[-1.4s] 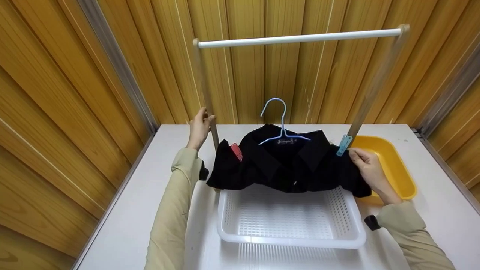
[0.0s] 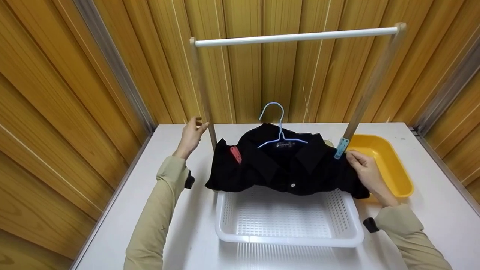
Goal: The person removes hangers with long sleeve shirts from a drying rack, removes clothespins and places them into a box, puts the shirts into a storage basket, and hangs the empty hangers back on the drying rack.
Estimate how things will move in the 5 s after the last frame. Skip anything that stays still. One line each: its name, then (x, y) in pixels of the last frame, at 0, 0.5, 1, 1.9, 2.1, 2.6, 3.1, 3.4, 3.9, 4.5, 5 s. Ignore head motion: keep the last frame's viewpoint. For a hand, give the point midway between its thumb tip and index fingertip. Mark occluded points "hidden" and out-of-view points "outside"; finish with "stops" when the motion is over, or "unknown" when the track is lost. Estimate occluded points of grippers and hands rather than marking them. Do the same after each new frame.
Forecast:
teal clothespin: (342, 149) (340, 148) (341, 148) (341, 149) (340, 150) (337, 152) (335, 155) stops
left hand: (209, 123) (215, 147) (232, 156) (241, 168) (239, 167) stops

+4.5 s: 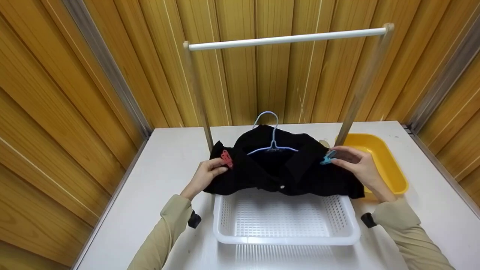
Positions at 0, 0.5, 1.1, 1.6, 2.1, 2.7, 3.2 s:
teal clothespin: (329, 157) (330, 158) (337, 151) (355, 140) (364, 130) (368, 127) (365, 130)
right hand: (338, 158) (342, 155) (351, 149) (366, 140) (372, 128) (372, 125) (366, 129)

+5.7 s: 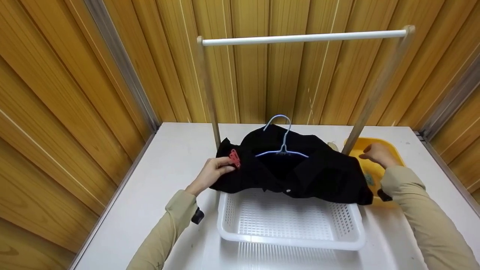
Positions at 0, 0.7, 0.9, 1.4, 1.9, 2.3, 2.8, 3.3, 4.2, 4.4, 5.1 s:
blue wire hanger: hidden (284, 148) (284, 148) (284, 148) (284, 148) (284, 148) (284, 148) (285, 148) (286, 137) (287, 136) (284, 147)

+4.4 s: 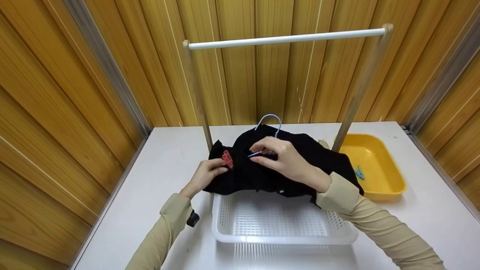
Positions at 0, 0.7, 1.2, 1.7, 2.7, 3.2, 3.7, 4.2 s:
blue wire hanger: (277, 135) (275, 147) (275, 147) (275, 147) (275, 147) (275, 147) (276, 147) (275, 118)
red clothespin: (227, 159) (227, 159) (227, 159) (226, 159) (226, 158) (226, 151) (231, 150) (249, 140)
right hand: (257, 158) (236, 157) (229, 155) (228, 159) (227, 162) (227, 156) (231, 153) (248, 141)

